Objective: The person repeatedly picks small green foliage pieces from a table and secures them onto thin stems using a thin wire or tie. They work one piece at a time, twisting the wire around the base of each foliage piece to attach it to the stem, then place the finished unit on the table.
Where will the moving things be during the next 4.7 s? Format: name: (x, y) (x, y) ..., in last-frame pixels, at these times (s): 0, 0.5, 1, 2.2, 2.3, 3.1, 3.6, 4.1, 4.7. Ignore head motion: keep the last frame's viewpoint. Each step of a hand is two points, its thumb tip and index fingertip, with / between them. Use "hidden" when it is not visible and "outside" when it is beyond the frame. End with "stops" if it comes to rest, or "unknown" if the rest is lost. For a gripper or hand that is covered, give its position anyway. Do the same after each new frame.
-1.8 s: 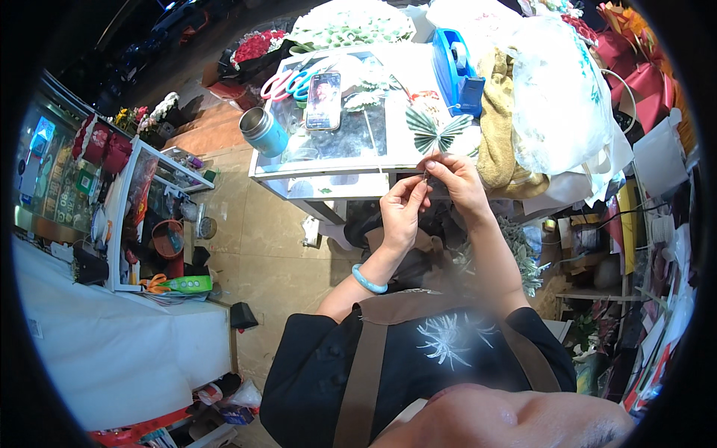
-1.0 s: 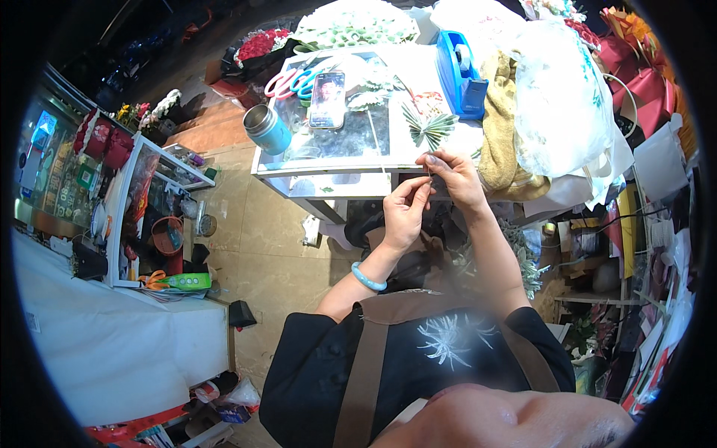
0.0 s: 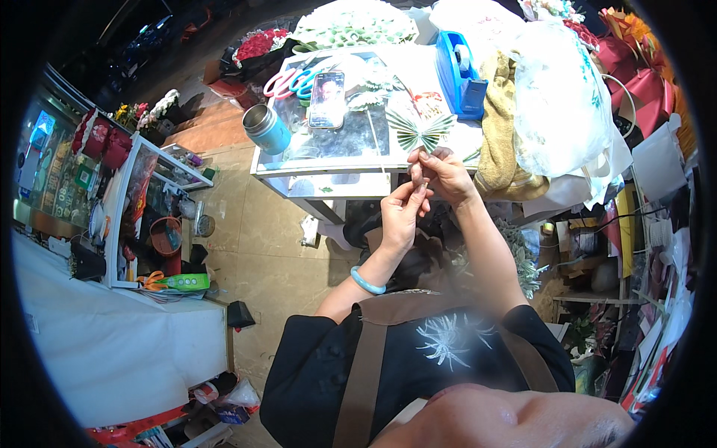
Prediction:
pleated green paper butterfly on a thin stem: (421, 133) (416, 136) (391, 133) (397, 128) (398, 127) (397, 127) (426, 128) (441, 137) (433, 137)
left hand: (424, 188)/(427, 181) (417, 187)/(424, 184) (402, 185)/(406, 179) (400, 182)/(404, 175) (399, 181)/(403, 173) (399, 180)/(401, 173) (411, 187)/(414, 175) (416, 189)/(422, 187) (413, 187)/(422, 184)
right hand: (425, 153)/(411, 160) (422, 157)/(408, 163) (458, 119)/(451, 117) (481, 97)/(481, 95) (479, 97)/(478, 97) (413, 185)/(413, 187) (418, 182)/(420, 182) (426, 188)/(420, 183) (425, 185)/(421, 183)

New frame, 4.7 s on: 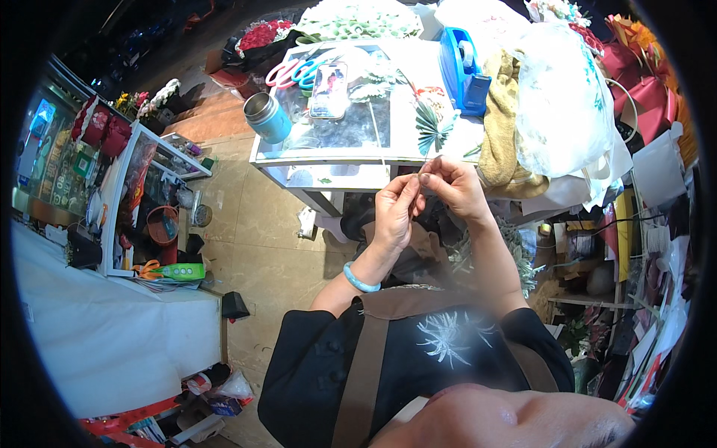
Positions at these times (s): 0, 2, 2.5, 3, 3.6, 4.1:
pleated green paper butterfly on a thin stem: (435, 131) (454, 132) (454, 128) (442, 129) (440, 122) (414, 128)
left hand: (413, 179)/(422, 177) (424, 184)/(430, 185) (425, 184)/(432, 188) (420, 187)/(430, 201) (427, 188)/(425, 183) (411, 190)/(411, 182)
right hand: (425, 178)/(422, 176) (434, 179)/(433, 174) (433, 179)/(433, 176) (433, 185)/(430, 180) (434, 178)/(436, 173) (420, 179)/(422, 176)

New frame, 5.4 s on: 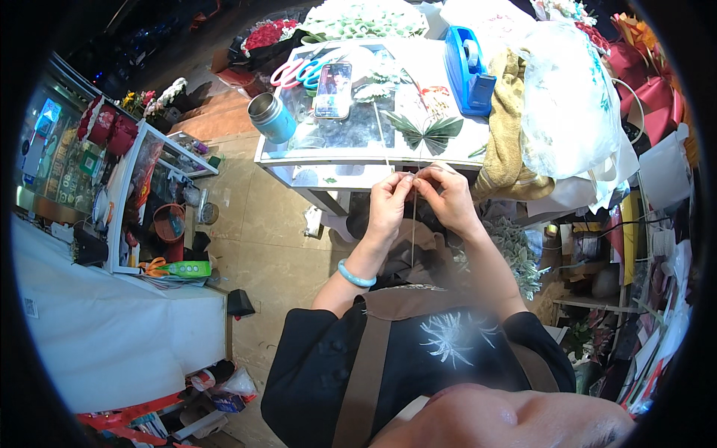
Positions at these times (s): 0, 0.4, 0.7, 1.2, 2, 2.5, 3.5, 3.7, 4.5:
pleated green paper butterfly on a thin stem: (423, 132) (410, 125) (421, 124) (441, 126) (472, 137) (443, 123) (428, 139) (447, 149) (451, 150)
left hand: (409, 176)/(417, 182) (418, 182)/(420, 177) (423, 187)/(424, 177) (432, 189)/(437, 193) (435, 184)/(439, 185) (429, 182)/(437, 195) (421, 180)/(426, 178) (423, 183)/(429, 182) (422, 184)/(427, 177)
right hand: (420, 182)/(421, 178) (424, 180)/(424, 175) (425, 179)/(426, 175) (435, 184)/(434, 182) (438, 176)/(436, 176) (438, 182)/(435, 180) (427, 192)/(420, 191) stops

